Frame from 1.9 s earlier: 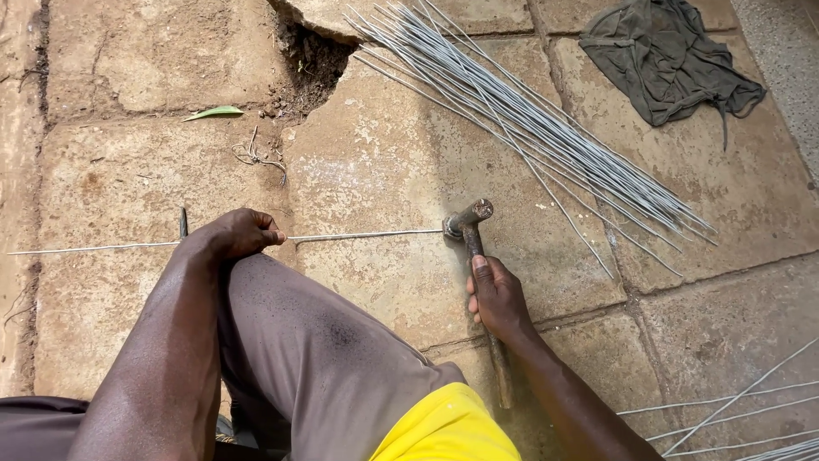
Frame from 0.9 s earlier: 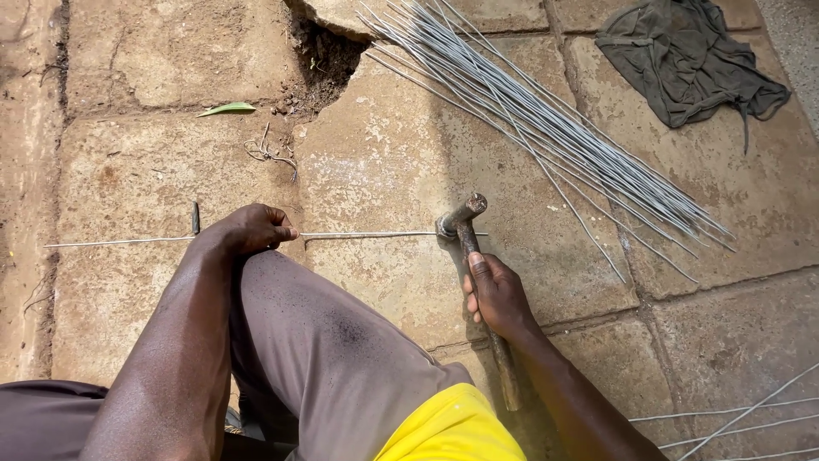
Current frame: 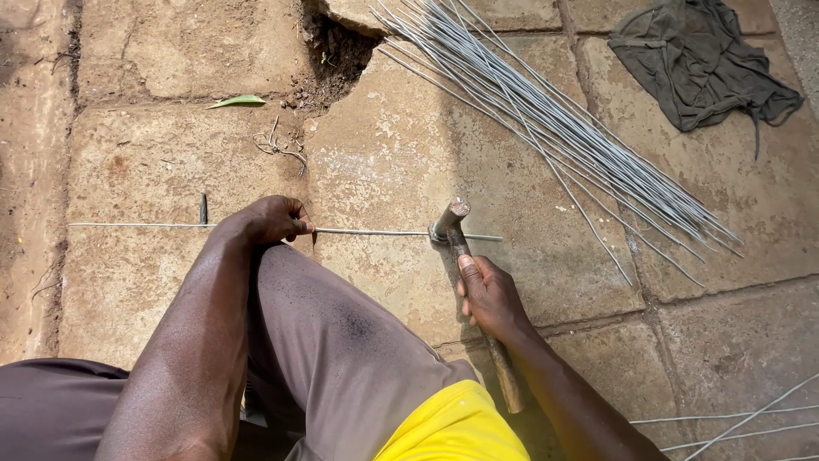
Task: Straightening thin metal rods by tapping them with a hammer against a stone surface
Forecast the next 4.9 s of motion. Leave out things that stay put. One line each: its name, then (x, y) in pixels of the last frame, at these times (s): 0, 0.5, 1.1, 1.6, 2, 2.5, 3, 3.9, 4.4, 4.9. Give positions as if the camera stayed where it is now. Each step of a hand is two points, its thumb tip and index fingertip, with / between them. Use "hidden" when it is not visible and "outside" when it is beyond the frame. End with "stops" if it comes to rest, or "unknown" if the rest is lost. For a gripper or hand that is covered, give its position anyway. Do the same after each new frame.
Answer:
metal hammer with cylindrical head: (463, 252) (473, 249) (488, 253) (482, 252) (471, 252) (455, 250) (493, 250) (516, 256) (477, 251) (465, 255)
thin metal rod: (287, 229) (290, 228) (280, 223) (277, 230) (276, 231) (272, 226) (263, 222) (276, 234) (278, 234) (309, 233)
left hand: (308, 232)/(302, 234) (309, 231)/(304, 231) (308, 225)/(306, 233) (303, 228)/(307, 242) (303, 229)/(305, 240) (304, 230)/(305, 242) (305, 226)/(305, 237) (301, 227)/(301, 245) (302, 228)/(303, 244) (289, 224)/(282, 235)
right hand: (466, 257)/(460, 287) (480, 255)/(465, 277) (496, 260)/(478, 277) (486, 256)/(472, 278) (474, 257)/(463, 284) (460, 259)/(450, 274) (497, 254)/(483, 280) (521, 261)/(503, 281) (481, 258)/(469, 283) (467, 261)/(457, 285)

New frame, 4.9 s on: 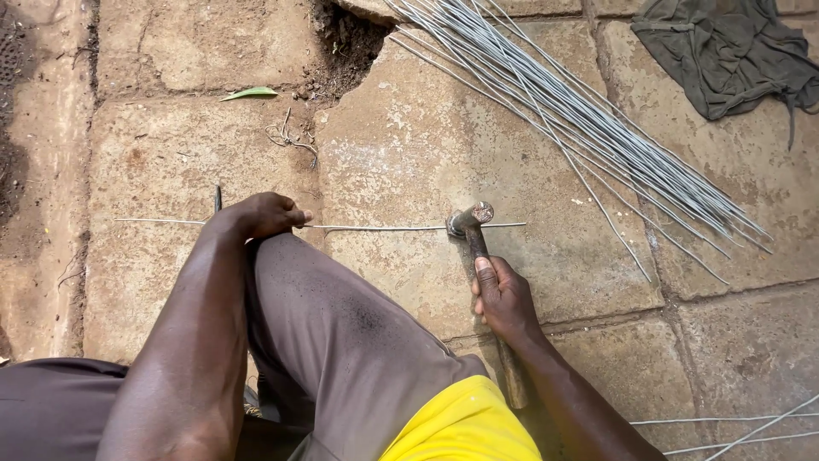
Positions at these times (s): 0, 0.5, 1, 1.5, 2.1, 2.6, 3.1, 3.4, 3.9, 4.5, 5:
metal hammer with cylindrical head: (479, 252) (514, 246) (523, 241) (546, 243) (501, 239) (489, 245) (491, 245) (485, 248) (467, 246) (444, 246) (461, 245)
thin metal rod: (321, 227) (380, 219) (385, 217) (383, 217) (391, 218) (409, 221) (408, 222) (407, 221) (407, 222) stops
left hand: (301, 218)/(295, 229) (338, 215)/(334, 218) (341, 219)/(329, 225) (343, 218)/(331, 220) (345, 218)/(333, 219) (365, 219)/(351, 220) (304, 218)/(308, 231) (309, 223)/(305, 223) stops
right hand: (481, 259)/(470, 282) (517, 251)/(503, 278) (528, 248)/(512, 268) (553, 246)/(532, 274) (506, 244)/(489, 264) (491, 248)/(478, 276) (493, 250)/(481, 278) (489, 253)/(476, 274) (468, 248)/(460, 280) (448, 248)/(440, 267) (461, 247)/(454, 278)

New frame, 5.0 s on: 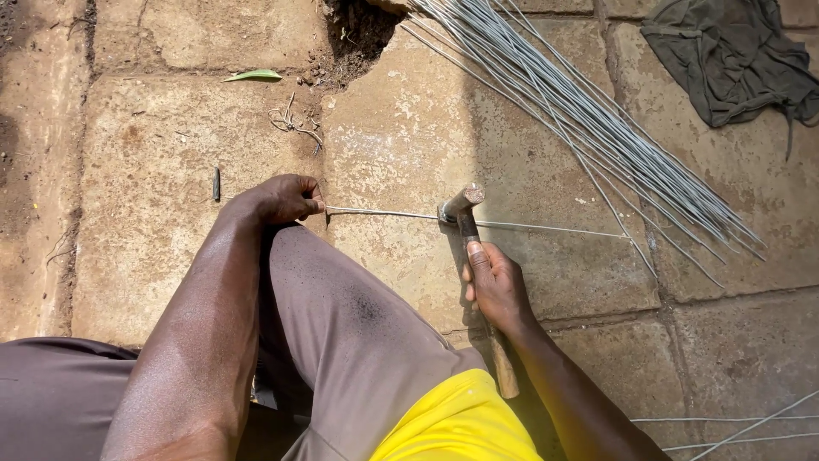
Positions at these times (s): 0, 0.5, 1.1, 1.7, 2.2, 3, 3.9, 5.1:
metal hammer with cylindrical head: (471, 239) (467, 235) (439, 239) (416, 242) (428, 238) (490, 243) (438, 244) (503, 236)
right hand: (472, 242)/(462, 273) (469, 239)/(459, 268) (445, 245)/(435, 262) (419, 245)/(419, 268) (433, 237)/(428, 267) (498, 250)/(482, 262) (443, 243)/(436, 271) (509, 244)/(488, 264)

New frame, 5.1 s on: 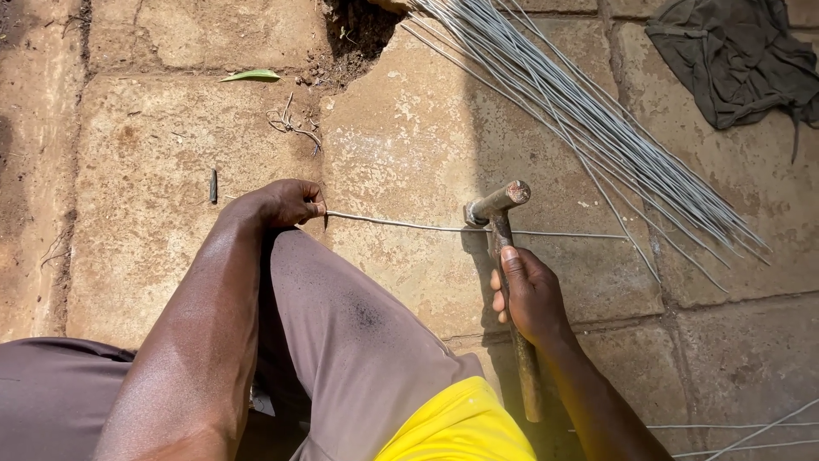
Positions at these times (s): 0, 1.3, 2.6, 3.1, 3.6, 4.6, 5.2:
metal hammer with cylindrical head: (504, 242) (477, 254) (468, 282) (469, 294) (469, 294) (517, 299) (545, 264)
thin metal rod: (421, 227) (417, 227) (410, 184) (321, 75) (689, 111) (270, 217) (276, 224)
left hand: (323, 213)/(314, 219) (315, 222)/(316, 232) (322, 190)/(317, 202) (339, 89)/(336, 61) (707, 118)/outside (312, 221)/(312, 227) (301, 231)/(305, 238)
right hand: (510, 249)/(489, 270) (480, 257)/(468, 284) (461, 297)/(475, 279) (471, 216)/(462, 202) outside (523, 317)/(501, 314) (549, 279)/(532, 300)

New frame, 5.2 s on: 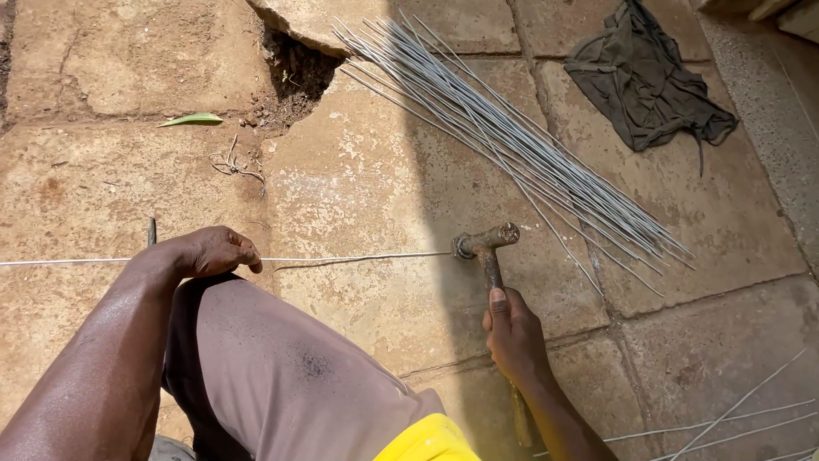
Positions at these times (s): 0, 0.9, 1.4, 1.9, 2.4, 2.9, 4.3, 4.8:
metal hammer with cylindrical head: (494, 280) (460, 283) (452, 290) (432, 289) (421, 298) (410, 289) (381, 276) (365, 290)
thin metal rod: (224, 260) (200, 259) (190, 259) (232, 257) (242, 256) (243, 252) (250, 254) (253, 255)
left hand: (252, 266)/(256, 272) (261, 260)/(264, 273) (261, 258)/(267, 269) (266, 260)/(268, 269) (267, 262)/(263, 270) (263, 256)/(272, 261) (266, 264)/(272, 265) (266, 262)/(266, 264)
right hand: (499, 294)/(486, 315) (470, 289)/(458, 298) (461, 297)/(452, 304) (438, 299)/(432, 299) (427, 307)/(419, 306) (420, 297)/(408, 292) (391, 285)/(384, 274) (371, 295)/(371, 284)

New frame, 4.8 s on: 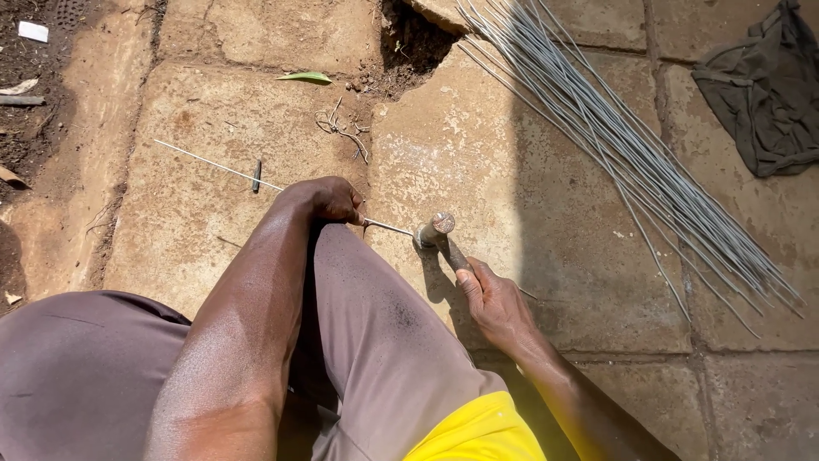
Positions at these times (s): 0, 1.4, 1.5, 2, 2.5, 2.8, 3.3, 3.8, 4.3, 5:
metal hammer with cylindrical head: (459, 266) (467, 263) (460, 265) (498, 275) (519, 280) (512, 292) (513, 288) (511, 280) (515, 272) (525, 260)
right hand: (462, 273)/(459, 263) (470, 271)/(465, 255) (463, 275)/(458, 257) (502, 285)/(495, 266) (524, 292)/(519, 273) (515, 304)/(511, 286) (516, 299)/(514, 279) (515, 289)/(507, 277) (522, 280)/(517, 267) (534, 274)/(524, 262)

